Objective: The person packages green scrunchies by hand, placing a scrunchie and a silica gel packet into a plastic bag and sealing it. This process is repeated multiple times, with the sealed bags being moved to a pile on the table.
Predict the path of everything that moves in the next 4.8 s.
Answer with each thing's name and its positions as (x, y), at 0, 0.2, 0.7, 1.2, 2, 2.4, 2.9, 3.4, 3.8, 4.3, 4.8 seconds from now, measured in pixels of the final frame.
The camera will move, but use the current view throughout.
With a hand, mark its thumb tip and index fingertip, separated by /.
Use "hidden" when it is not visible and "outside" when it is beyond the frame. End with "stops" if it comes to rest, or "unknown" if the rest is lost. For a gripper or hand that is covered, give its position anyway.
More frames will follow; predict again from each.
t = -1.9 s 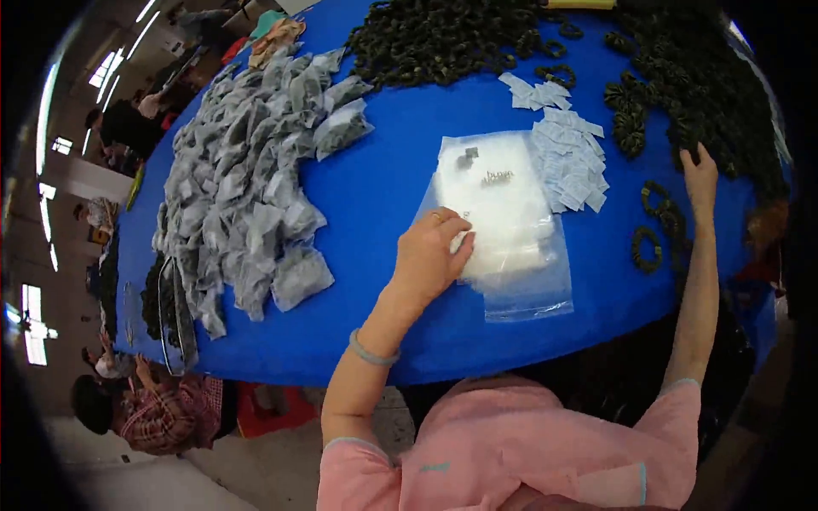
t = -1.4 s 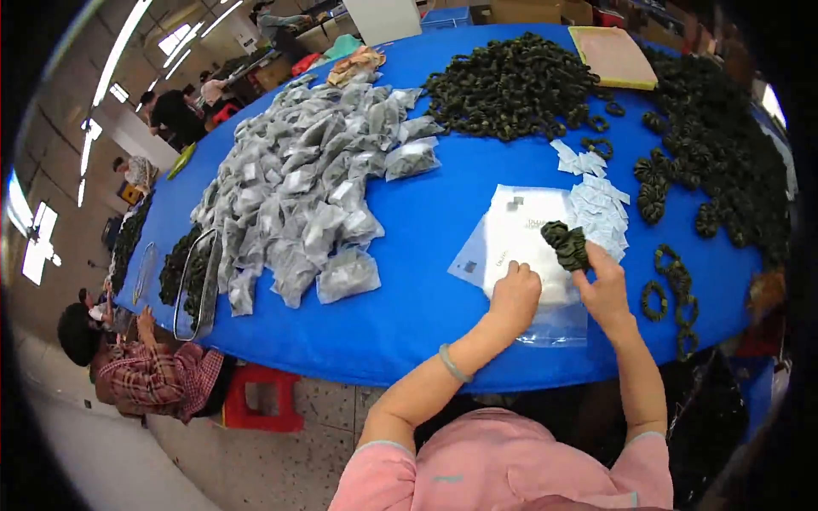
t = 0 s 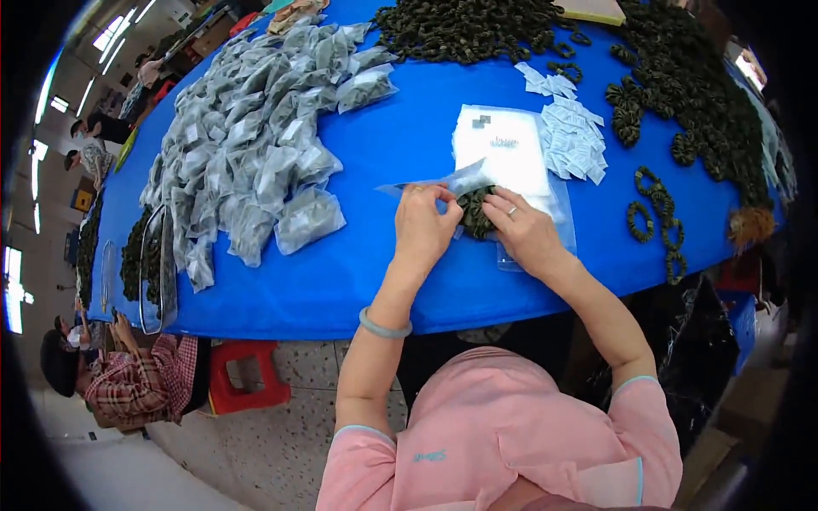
green scrunchie bunch: (477, 212) (475, 218) (444, 197) (411, 198) (395, 211) (411, 205) (360, 211) (421, 256) (421, 230) (412, 226) (419, 250)
clear plastic bag: (441, 184) (444, 184) (412, 179) (386, 189) (357, 208) (360, 197) (337, 206) (402, 243) (421, 240) (415, 238) (416, 255)
white silica gel packet: hidden hidden hidden hidden hidden hidden hidden (422, 261) (420, 232) (415, 226) (424, 256)
left hand: (452, 208)/(451, 206) (456, 209)/(455, 210) (413, 225)/(407, 226) (402, 228)/(399, 232) (373, 233)/(365, 221) (388, 215)/(383, 208) (367, 256)/(362, 264) (404, 295)/(395, 295) (406, 259)/(385, 252) (414, 282)/(412, 299) (415, 304)/(421, 324)
right hand: (497, 222)/(482, 208) (484, 224)/(471, 211) (466, 211)/(454, 196) (422, 204)/(416, 194) (398, 223)/(386, 212) (400, 234)/(390, 229) (375, 228)/(366, 221) (442, 265)/(442, 235) (462, 279)/(467, 251) (457, 243)/(459, 224) (432, 314)/(431, 312)

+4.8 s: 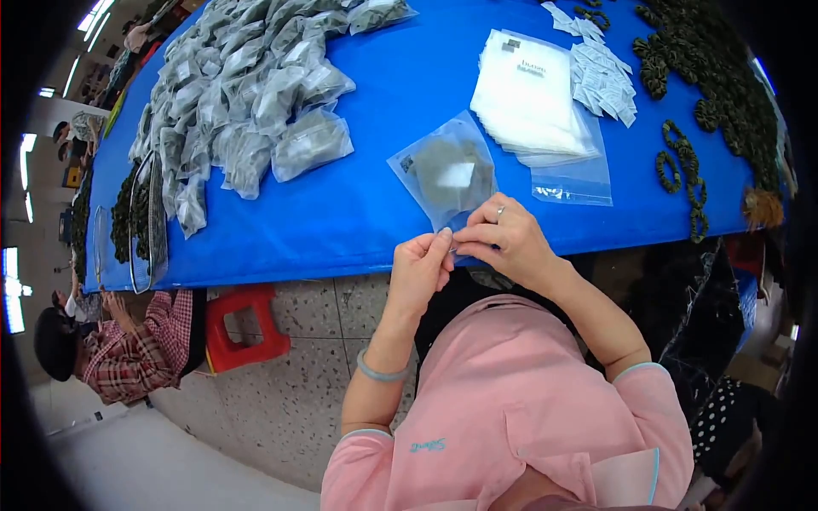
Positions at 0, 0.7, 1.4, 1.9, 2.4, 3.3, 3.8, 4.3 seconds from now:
green scrunchie bunch: (445, 172) (473, 183) (472, 187) (477, 192) (480, 195) (373, 53) stops
clear plastic bag: (445, 175) (473, 199) (472, 191) (478, 197) (480, 196) (373, 52) stops
white silica gel packet: (455, 175) (480, 188) (486, 193) (491, 200) (493, 198) hidden hidden hidden
white silica gel packet: hidden hidden hidden hidden hidden hidden (633, 81) (709, 142)
left hand: (443, 231)/(450, 255) (440, 249)/(445, 256) (453, 228)/(456, 229) (440, 213)/(440, 240) (462, 207)/(439, 186) (492, 66)/(480, 33) (575, 92)/(576, 70) (551, 89)/(551, 68)
right hand: (464, 243)/(463, 240) (715, 290)/(725, 278) (522, 203)/(518, 206) (524, 192)/(523, 200) (522, 192)/(528, 171) (670, 113)/(669, 113) (636, 89)/(636, 88) (706, 151)/(707, 142)

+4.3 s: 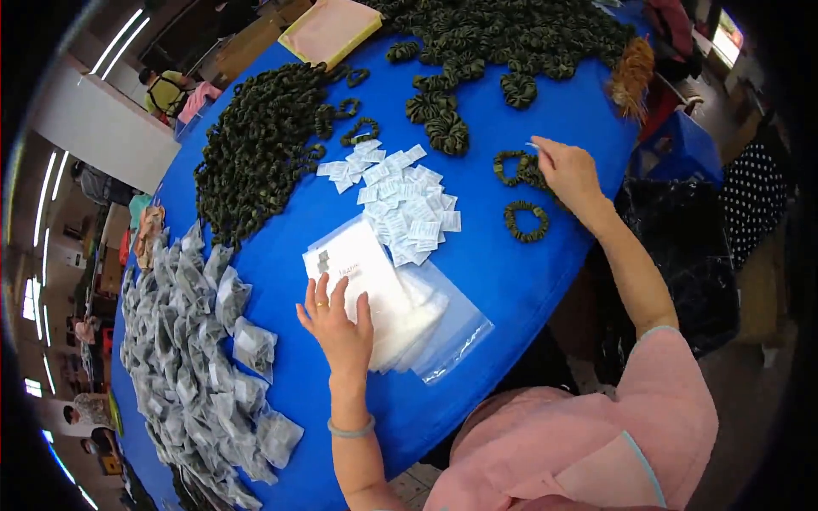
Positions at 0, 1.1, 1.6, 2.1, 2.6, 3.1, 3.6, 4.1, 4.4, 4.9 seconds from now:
green scrunchie bunch: (447, 134) (439, 139) (439, 130) (421, 143) (371, 262) (373, 359) (363, 411) (356, 434) (335, 428) (331, 412)
clear plastic bag: (358, 281) (358, 281) (359, 279) (356, 275) (344, 282) (322, 354) (334, 415) (332, 428) (340, 414) (348, 411)
white silica gel packet: (533, 143) (439, 131) hidden hidden hidden (378, 369) (364, 408) (353, 437) (341, 424) (340, 412)
left hand: (366, 297)/(351, 280) (360, 310)/(348, 296) (347, 318)/(347, 311) (351, 303)/(351, 302) (346, 302)/(343, 302) (354, 372)/(354, 373) (365, 436)/(363, 435) (364, 440)/(345, 438) (361, 431)/(336, 430) (379, 449)/(359, 448)
right hand: (537, 157)/(531, 144) (450, 141)/(445, 123) (451, 148)/(441, 129) (436, 162)/(429, 148) (392, 278)/(378, 258) (400, 366)/(380, 366) (389, 429)/(370, 426) (372, 423)/(350, 419) (402, 420)/(383, 407) (367, 421)/(340, 398)

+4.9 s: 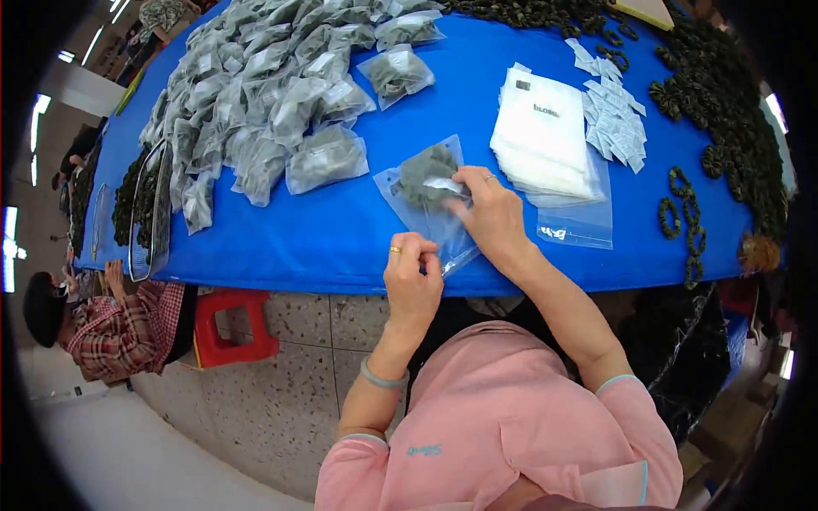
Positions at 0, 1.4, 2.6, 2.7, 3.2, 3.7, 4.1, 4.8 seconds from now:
green scrunchie bunch: (429, 178) (474, 207) (468, 226) (467, 226) (412, 80) (410, 69) stops
clear plastic bag: (428, 198) (472, 232) (466, 229) (466, 229) (416, 81) (412, 68) (405, 71) (405, 71)
white silica gel packet: (442, 185) (486, 217) (485, 241) (488, 239) (429, 90) hidden hidden hidden
green scrunchie: (679, 181) (679, 181) (679, 181) (679, 181) (679, 181) (682, 121) hidden hidden
left hand: (431, 254)/(420, 234) (442, 279)/(451, 288) (434, 256)/(428, 256) (443, 244)/(433, 235) (437, 118)/(434, 76) (422, 48)/(400, 18) (502, 68)/(499, 35) (506, 81)/(506, 57)
right hand: (453, 218)/(457, 174) (702, 285)/(702, 277) (518, 234)/(519, 232) (515, 227)/(513, 220) (670, 174)/(671, 165) (676, 135)/(683, 124) (649, 104)/(651, 81) (659, 101)/(661, 88)

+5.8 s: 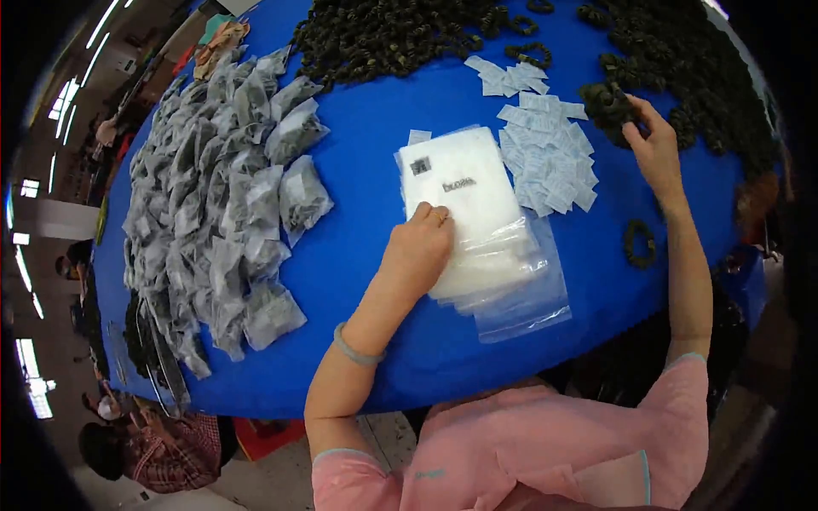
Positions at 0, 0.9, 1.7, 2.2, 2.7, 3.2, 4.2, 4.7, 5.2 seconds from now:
green scrunchie bunch: (610, 111) (420, 385) (398, 349) (373, 354) (310, 363) (339, 334) (387, 350) (398, 347) (412, 361)
clear plastic bag: (460, 194) (388, 319) (351, 315) (346, 297) (297, 339) (359, 319) (398, 338) (412, 342) (426, 357)
white silica gel packet: hidden (427, 388) hidden hidden (307, 361) (336, 333) (386, 348) (394, 344) (410, 360)
left hand: (444, 229)/(443, 224) (387, 361)/(384, 358) (373, 372)/(366, 370) (365, 365)/(356, 364) (340, 379)/(319, 380) (355, 342)/(323, 336) (401, 394)/(410, 410) (405, 391)/(416, 404) (402, 397)/(400, 393)
right hand: (626, 127)/(619, 97) (448, 396)/(427, 400) (414, 364)/(391, 356) (393, 362)/(366, 355) (340, 370)/(316, 363) (420, 361)/(424, 357) (422, 402)/(417, 403) (515, 388)/(518, 392) (541, 372)/(524, 371)

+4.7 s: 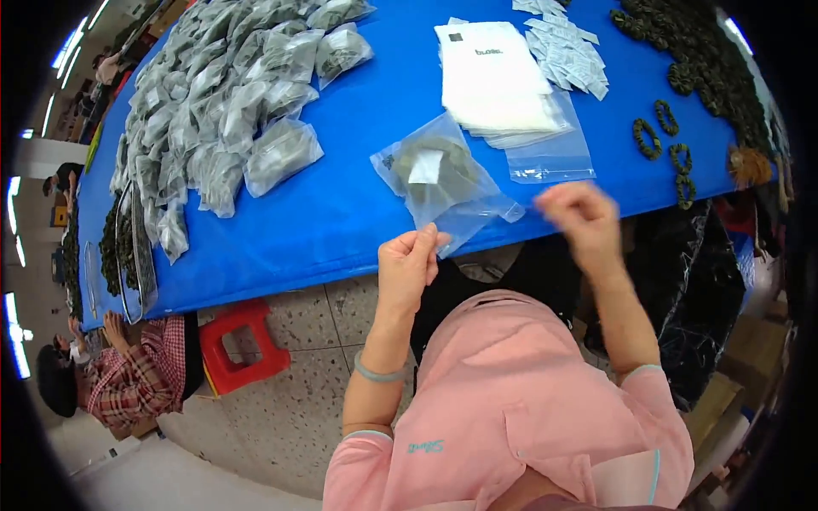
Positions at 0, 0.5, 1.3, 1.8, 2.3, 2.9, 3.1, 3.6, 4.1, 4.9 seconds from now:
green scrunchie bunch: (431, 166) (449, 174) (446, 179) (468, 185) (309, 34) hidden hidden hidden hidden hidden
clear plastic bag: (438, 183) (457, 192) (446, 182) (466, 178) (309, 34) hidden hidden hidden hidden hidden
white silica gel packet: (426, 166) (445, 176) (450, 187) (459, 193) hidden hidden hidden hidden hidden hidden
green scrunchie: (666, 118) (666, 118) (666, 118) (666, 118) (666, 118) (666, 118) (659, 107) (641, 80) stops
green scrunchie: (680, 158) (680, 158) (680, 158) (680, 158) (680, 158) (680, 158) (660, 128) (627, 101) stops
green scrunchie: (685, 192) (685, 192) (685, 192) (685, 192) (685, 192) (685, 187) (657, 157) (650, 142) (682, 78) hidden
green scrunchie bunch: (681, 78) (681, 78) (681, 78) (681, 78) (681, 78) (681, 78) (681, 78) (681, 78) (683, 79) (661, 66)
white silica gel packet: hidden hidden hidden hidden hidden (705, 169) (667, 138) (656, 137) (688, 73) hidden
left hand: (430, 228)/(441, 250) (428, 229)/(429, 217) (415, 217)/(416, 232) (470, 208)/(468, 165) (314, 53)/(280, 26) (512, 57)/(512, 17) (569, 76)/(575, 41) (596, 91)/(605, 64) (512, 81)/(517, 56) (484, 78)/(482, 75)
right hand: (561, 210)/(565, 212) (582, 203)/(569, 188) (495, 175)/(495, 177) (511, 167)/(506, 156) (639, 131)/(643, 122) (701, 178)/(706, 169) (674, 153)/(678, 144) (659, 150)/(661, 137) (686, 76)/(689, 68) (667, 73)/(668, 63)

